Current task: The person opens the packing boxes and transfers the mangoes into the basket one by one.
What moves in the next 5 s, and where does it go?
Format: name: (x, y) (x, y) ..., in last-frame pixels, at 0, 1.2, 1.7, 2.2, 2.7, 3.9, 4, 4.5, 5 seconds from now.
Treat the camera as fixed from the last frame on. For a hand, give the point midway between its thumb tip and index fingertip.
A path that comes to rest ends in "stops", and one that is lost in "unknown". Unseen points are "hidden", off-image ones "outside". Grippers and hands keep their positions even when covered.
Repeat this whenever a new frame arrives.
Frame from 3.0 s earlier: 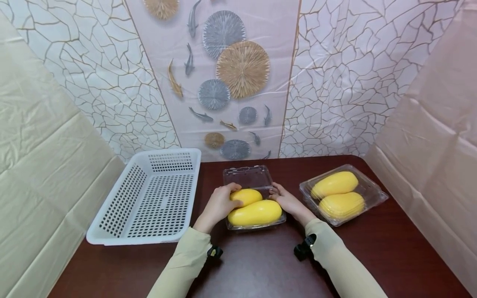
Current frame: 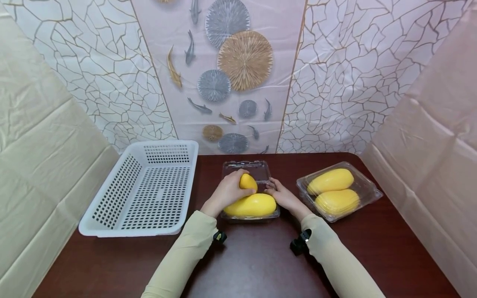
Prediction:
small yellow mango: (246, 184) (247, 177) (250, 167) (252, 142) (234, 119) (176, 118) (173, 122) (167, 140) (161, 153)
left hand: (257, 182) (255, 174) (259, 163) (261, 139) (242, 116) (183, 113) (179, 117) (172, 134) (165, 147)

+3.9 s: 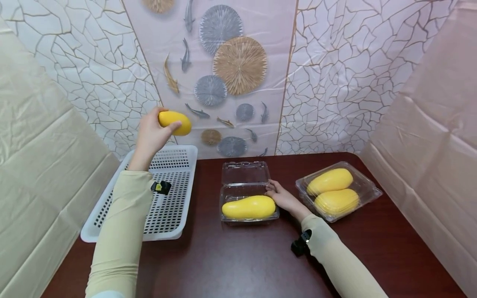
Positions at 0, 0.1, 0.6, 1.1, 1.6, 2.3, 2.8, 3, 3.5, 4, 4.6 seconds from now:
small yellow mango: (174, 123) (171, 127) (165, 145) (161, 158) (159, 167) (159, 169) (158, 170) stops
left hand: (180, 118) (176, 122) (170, 139) (164, 152) (162, 160) (162, 163) (164, 167) (163, 168) (162, 170) (156, 168) (166, 156)

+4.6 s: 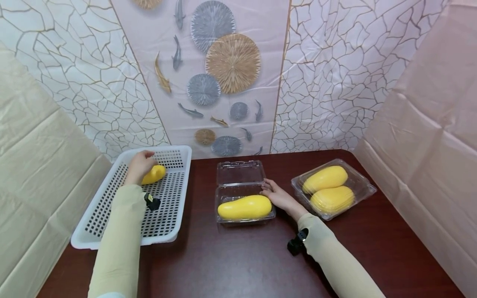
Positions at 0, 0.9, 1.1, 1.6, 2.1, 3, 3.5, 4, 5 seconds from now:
left hand: (159, 157) (215, 150) (229, 156) (255, 172) (262, 184) (265, 199) (262, 202) (261, 208) (259, 207)

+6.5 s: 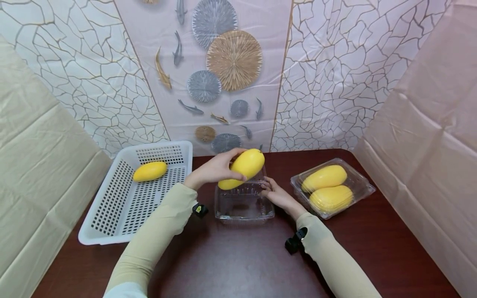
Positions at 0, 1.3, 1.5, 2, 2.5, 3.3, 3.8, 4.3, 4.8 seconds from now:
large yellow mango: (241, 169) (185, 146) (181, 150) (176, 159) (176, 168) (181, 171) (180, 171) (180, 172) (179, 176)
left hand: (253, 164) (195, 137) (191, 141) (184, 151) (185, 162) (190, 166) (190, 165) (189, 163) (191, 151)

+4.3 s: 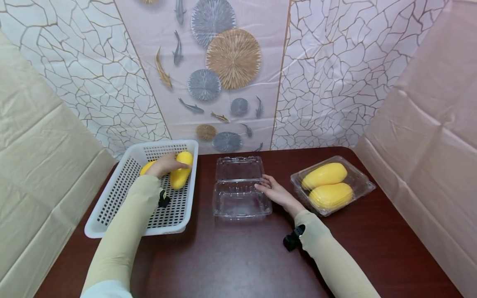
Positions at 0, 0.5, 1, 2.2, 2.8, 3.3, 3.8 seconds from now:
clear plastic clamshell box: (241, 188) (241, 188) hidden (242, 187) (232, 189) (223, 192) (222, 190)
left hand: (190, 161) (191, 149) (214, 155) (231, 201) (219, 205) (211, 207) (211, 205)

